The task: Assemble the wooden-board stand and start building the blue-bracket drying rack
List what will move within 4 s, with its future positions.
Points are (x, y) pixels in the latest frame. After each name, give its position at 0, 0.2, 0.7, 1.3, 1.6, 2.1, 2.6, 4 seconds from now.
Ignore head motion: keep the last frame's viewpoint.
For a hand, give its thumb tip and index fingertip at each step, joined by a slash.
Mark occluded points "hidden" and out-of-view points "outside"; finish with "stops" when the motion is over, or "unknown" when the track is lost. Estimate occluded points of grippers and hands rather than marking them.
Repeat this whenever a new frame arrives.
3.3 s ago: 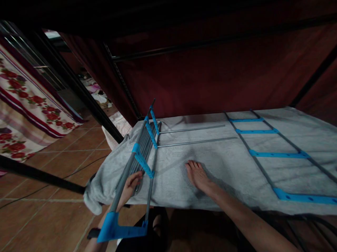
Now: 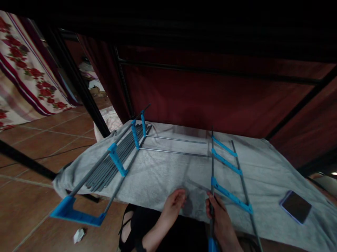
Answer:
ladder-like blue-bracket rack side frame: (231, 193) (217, 196) (201, 180) (234, 177) (246, 175) (249, 182) (242, 178) (244, 200)
left hand: (185, 194)/(186, 193) (191, 182)/(191, 179) (187, 163)/(188, 167) (203, 166)/(206, 173) (215, 168)/(216, 174) (214, 169)/(214, 175) (179, 153)/(180, 151) (170, 164)/(176, 162)
right hand: (209, 195)/(207, 196) (191, 207)/(189, 205) (202, 198)/(201, 191) (241, 172)/(237, 163) (249, 163)/(243, 173) (250, 165)/(251, 183) (241, 163)/(241, 178) (241, 185)/(243, 202)

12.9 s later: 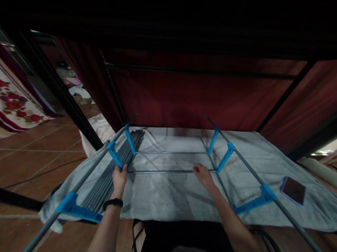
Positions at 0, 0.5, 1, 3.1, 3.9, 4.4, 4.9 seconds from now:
blue-bracket rack side frame with two cross rods: (108, 168) (121, 164) (123, 160) (121, 166) stops
ladder-like blue-bracket rack side frame: (236, 172) (242, 167) (239, 162) (243, 168) stops
left hand: (126, 165)/(124, 168) (136, 161)/(135, 163) (138, 158)/(137, 158) (139, 166)/(138, 167) unknown
right hand: (196, 168)/(193, 170) (223, 168)/(223, 166) (222, 165)/(221, 165) (223, 169)/(224, 168) (219, 187)/(217, 182) (219, 188)/(216, 184) (221, 186)/(221, 181)

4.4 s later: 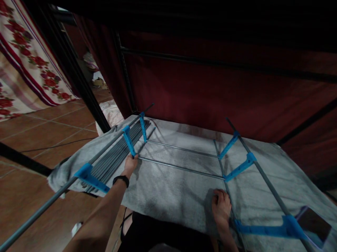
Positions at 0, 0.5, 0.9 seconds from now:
right hand: (216, 197)/(214, 193) (219, 196)/(220, 190) (227, 185)/(229, 181)

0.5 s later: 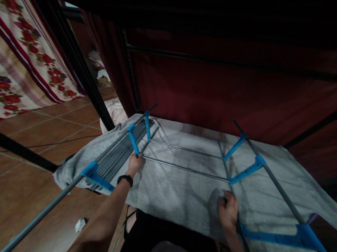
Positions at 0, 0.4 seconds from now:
right hand: (224, 199)/(225, 193) (232, 188)/(234, 183)

